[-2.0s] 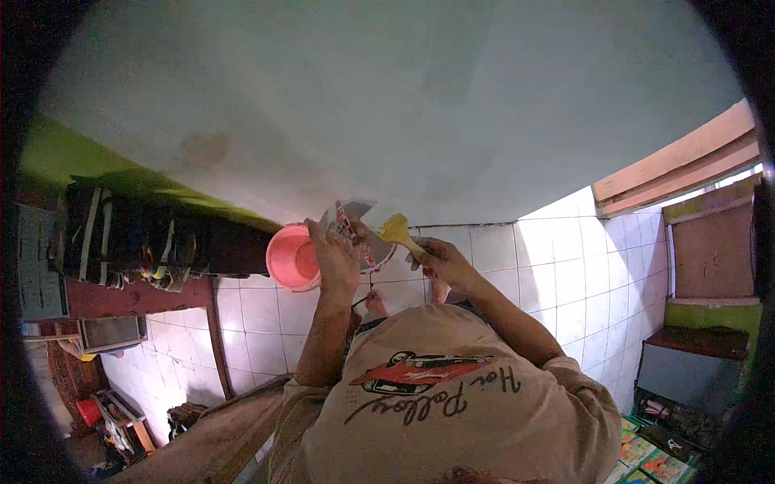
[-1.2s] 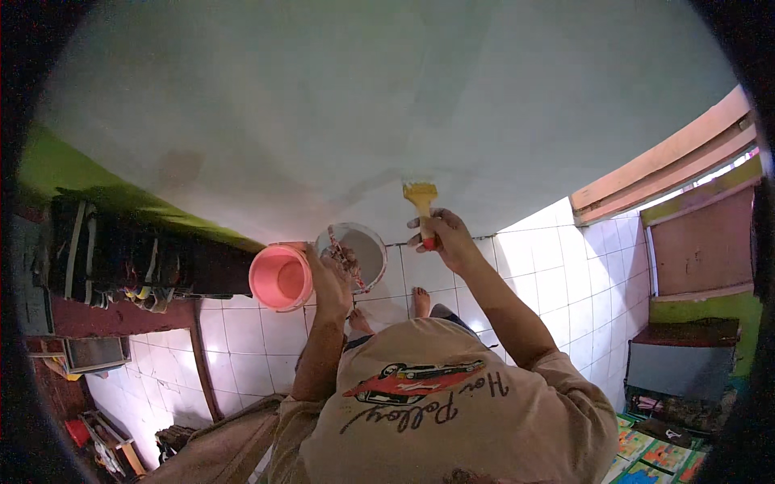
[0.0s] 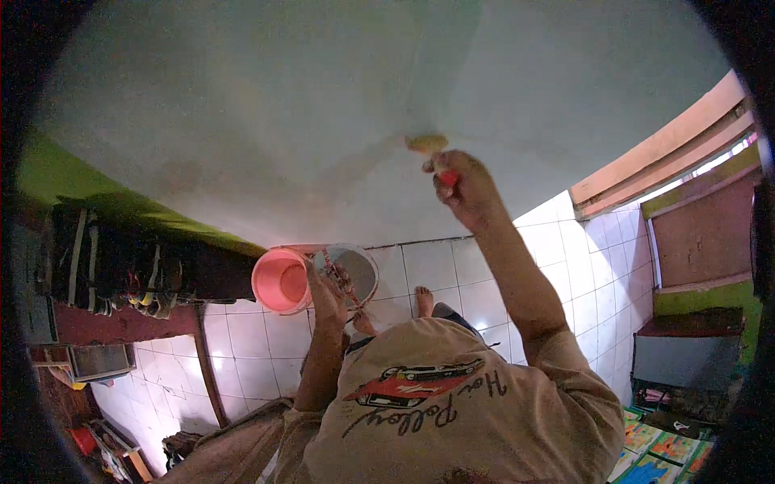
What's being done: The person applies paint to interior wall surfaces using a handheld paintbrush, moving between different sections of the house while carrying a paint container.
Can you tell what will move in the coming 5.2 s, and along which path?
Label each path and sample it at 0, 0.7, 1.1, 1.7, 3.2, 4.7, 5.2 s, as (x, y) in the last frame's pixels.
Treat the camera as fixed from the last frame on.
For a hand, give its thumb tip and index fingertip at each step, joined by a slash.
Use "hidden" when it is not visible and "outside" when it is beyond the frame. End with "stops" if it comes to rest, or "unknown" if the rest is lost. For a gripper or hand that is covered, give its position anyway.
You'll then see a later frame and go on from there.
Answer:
yellow paintbrush with red handle tip: (430, 149) (414, 196) (418, 188) (430, 177) (413, 181) hidden (390, 207)
small white paint bucket: (345, 277) (348, 275) (346, 277) (353, 272) (340, 274) (311, 271) (306, 280)
left hand: (306, 262)/(334, 265) (310, 262)/(335, 259) (309, 261)/(332, 257) (316, 259)/(339, 257) (299, 262)/(321, 261) (287, 244)/(305, 249) (273, 257)/(293, 255)
right hand: (446, 155)/(438, 162) (415, 216)/(416, 219) (420, 190)/(419, 198) (438, 191)/(437, 199) (415, 189)/(410, 199) unknown

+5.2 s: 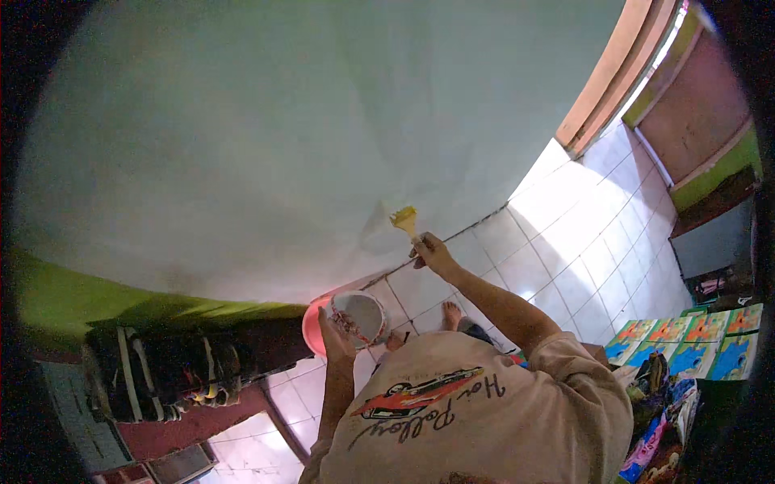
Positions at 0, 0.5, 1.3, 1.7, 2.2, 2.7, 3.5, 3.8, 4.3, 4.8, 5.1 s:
yellow paintbrush with red handle tip: (408, 224) (407, 180) (565, 260) (601, 271) (627, 245) (631, 184) (620, 163) (621, 177) (635, 198) (624, 186) (625, 190)
small white paint bucket: (358, 319) (359, 323) (377, 308) (404, 291) (471, 264) (511, 242) (573, 324) (593, 318) (590, 308) (588, 298) (589, 286)
left hand: (320, 310)/(338, 302) (319, 318)/(335, 307) (348, 291)/(360, 293) (390, 271)/(394, 276) (454, 257)/(458, 263) (496, 243)/(500, 249) (566, 333)/(570, 332) (585, 325)/(588, 323) (585, 313)/(587, 310) (582, 301)/(581, 300) (583, 291)/(582, 289)
right hand: (415, 235)/(415, 243) (421, 195)/(416, 206) (569, 274)/(556, 277) (603, 285)/(593, 285) (631, 257)/(623, 258) (639, 193)/(632, 196) (627, 167)/(624, 172) (629, 176)/(627, 183) (642, 194)/(640, 201) (631, 185)/(628, 192) (631, 187)/(627, 194)

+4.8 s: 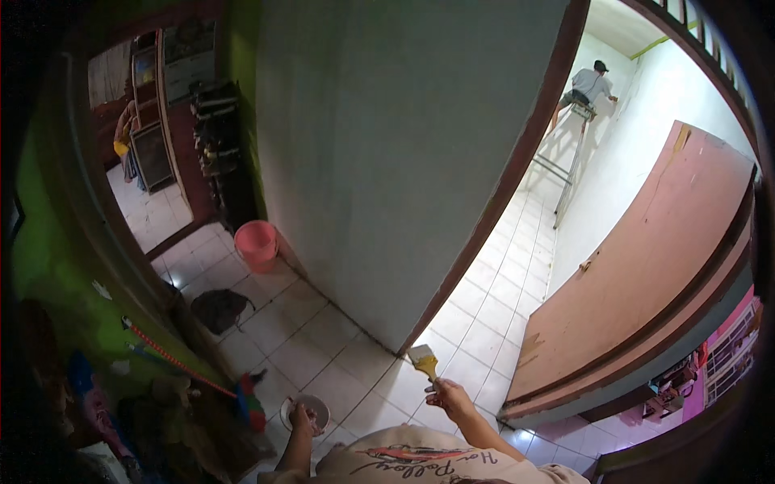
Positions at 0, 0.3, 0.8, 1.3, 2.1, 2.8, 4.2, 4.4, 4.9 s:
yellow paintbrush with red handle tip: (429, 368) (425, 371) (421, 375) (424, 384) (391, 354) (334, 279) (365, 319) (395, 337) (477, 404)
small white paint bucket: (306, 415) (317, 405) (314, 405) (302, 420) (280, 394) (263, 307) (247, 290) (252, 301) (305, 334)
left hand: (299, 402)/(302, 405) (307, 392)/(311, 395) (310, 392)/(313, 395) (299, 405)/(302, 407) (274, 378)/(279, 386) (259, 296)/(263, 307) (245, 272)/(246, 282) (248, 279)/(249, 288) (301, 324)/(300, 317)
right hand: (438, 379)/(429, 383) (434, 378)/(425, 382) (432, 383)/(424, 388) (427, 393)/(426, 399) (400, 361)/(395, 365) (343, 287)/(340, 293) (364, 330)/(359, 332) (392, 350)/(386, 349) (471, 416)/(464, 413)

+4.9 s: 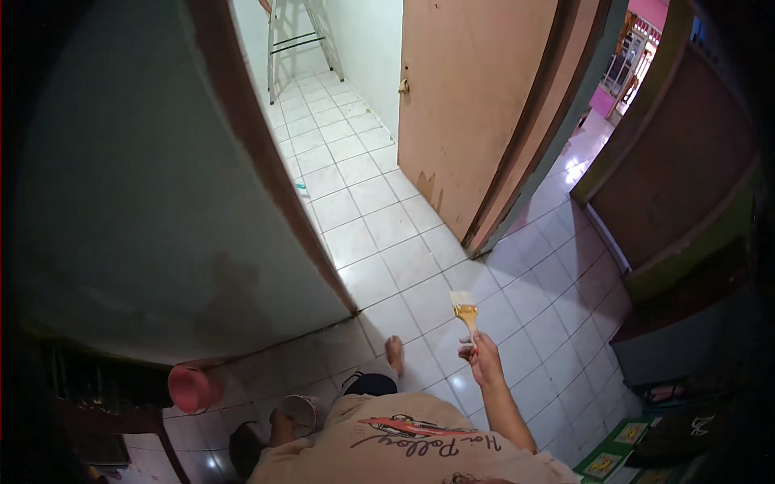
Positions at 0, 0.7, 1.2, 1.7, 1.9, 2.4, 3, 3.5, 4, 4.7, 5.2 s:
yellow paintbrush with red handle tip: (469, 317) (479, 207) (418, 149) (354, 125) (327, 122) (264, 147) (223, 163) (183, 203) (157, 230) (127, 234) (106, 235)
small white paint bucket: (302, 414) (352, 351) (380, 362) (413, 327) (404, 306) (389, 266) (380, 217) hidden hidden (268, 242) (217, 264)
left hand: (290, 414)/(283, 410) (331, 359)/(336, 368) (375, 368)/(375, 373) (410, 339)/(410, 343) (403, 314)/(406, 316) (397, 266)/(401, 268) (382, 220)/(385, 221) (311, 250)/(315, 250) (271, 262)/(274, 262) (275, 237)/(276, 236) (218, 262)/(221, 264)
right hand: (477, 332)/(469, 335) (491, 216)/(485, 221) (432, 152)/(428, 157) (368, 123)/(367, 128) (337, 117)/(337, 122) (274, 138)/(275, 143) (227, 155)/(229, 160) (186, 192)/(189, 198) (159, 221)/(162, 225) (130, 226)/(133, 229) (109, 227)/(111, 230)

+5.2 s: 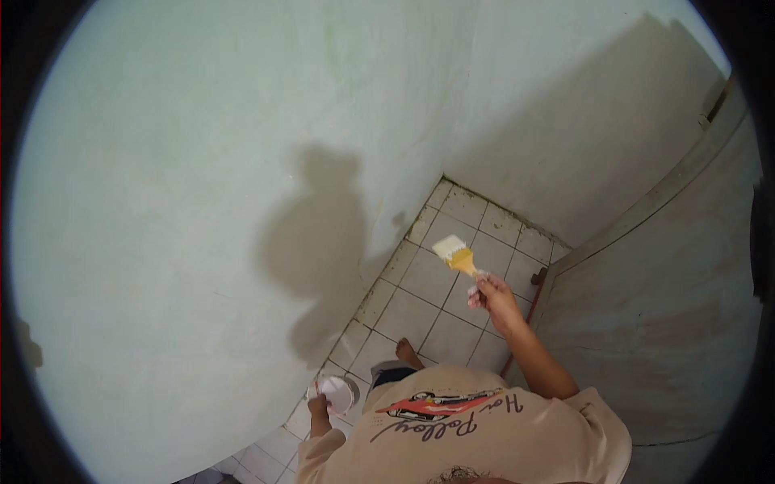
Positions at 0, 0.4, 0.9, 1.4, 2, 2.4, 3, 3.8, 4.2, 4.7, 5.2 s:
yellow paintbrush with red handle tip: (464, 263) (433, 237) (420, 170) (434, 149) (450, 98) (450, 75) (449, 40) (443, 33) (484, 69) (481, 96) (485, 21)
small white paint bucket: (334, 393) (351, 351) (352, 324) (370, 339) (373, 326) (385, 328) (383, 337) (380, 321) (377, 324) (374, 315) (387, 319)
left hand: (329, 396)/(326, 396) (341, 351)/(343, 355) (333, 328)/(337, 334) (351, 339)/(357, 342) (350, 336)/(356, 338) (367, 344)/(368, 347) (370, 343)/(373, 347) (367, 329)/(370, 333) (366, 315)/(368, 320) (367, 299)/(369, 304) (379, 325)/(376, 330)
right hand: (478, 277)/(472, 281) (450, 244)/(445, 247) (434, 175)/(432, 181) (447, 151)/(444, 156) (453, 103)/(449, 108) (446, 77)/(445, 82) (445, 50)/(448, 57) (438, 36)/(438, 44) (479, 76)/(479, 85) (481, 94)/(479, 98) (481, 35)/(478, 35)

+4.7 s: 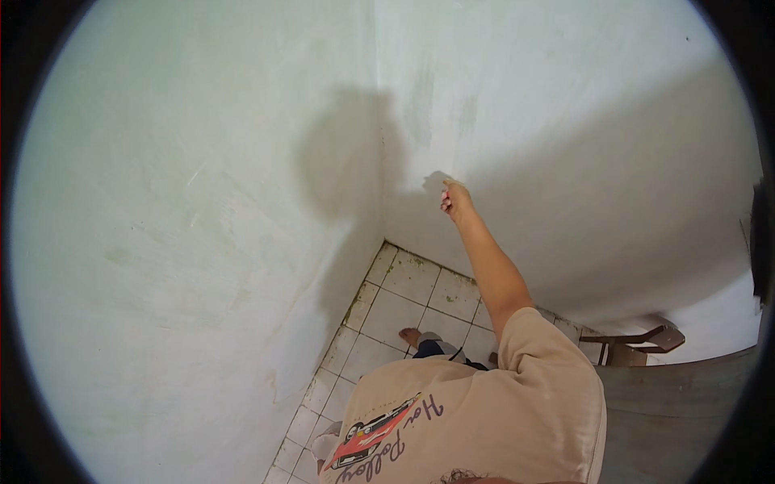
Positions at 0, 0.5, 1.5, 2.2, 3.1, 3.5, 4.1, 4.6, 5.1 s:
yellow paintbrush with red handle tip: (448, 184) (485, 74) (321, 365) hidden (299, 434) (298, 432) (341, 416) (396, 386) (465, 212)
small white paint bucket: (325, 444) (338, 442) (326, 465) outside (291, 468) (298, 456) (307, 439) (334, 423) (329, 408)
left hand: (314, 429)/(317, 431) (331, 450)/(330, 453) (314, 479)/(320, 471) outside/(291, 483) outside/(272, 463) (250, 471)/(269, 458) (268, 430)/(294, 429) (288, 406)/(319, 411) (287, 392)/(312, 394)
right hand: (447, 181)/(445, 187) (473, 99)/(465, 95) (331, 356)/(327, 351) (312, 445)/(307, 446) (301, 419)/(306, 418) (309, 423)/(318, 419) (361, 425)/(364, 424) (415, 405)/(407, 399) (459, 220)/(450, 222)

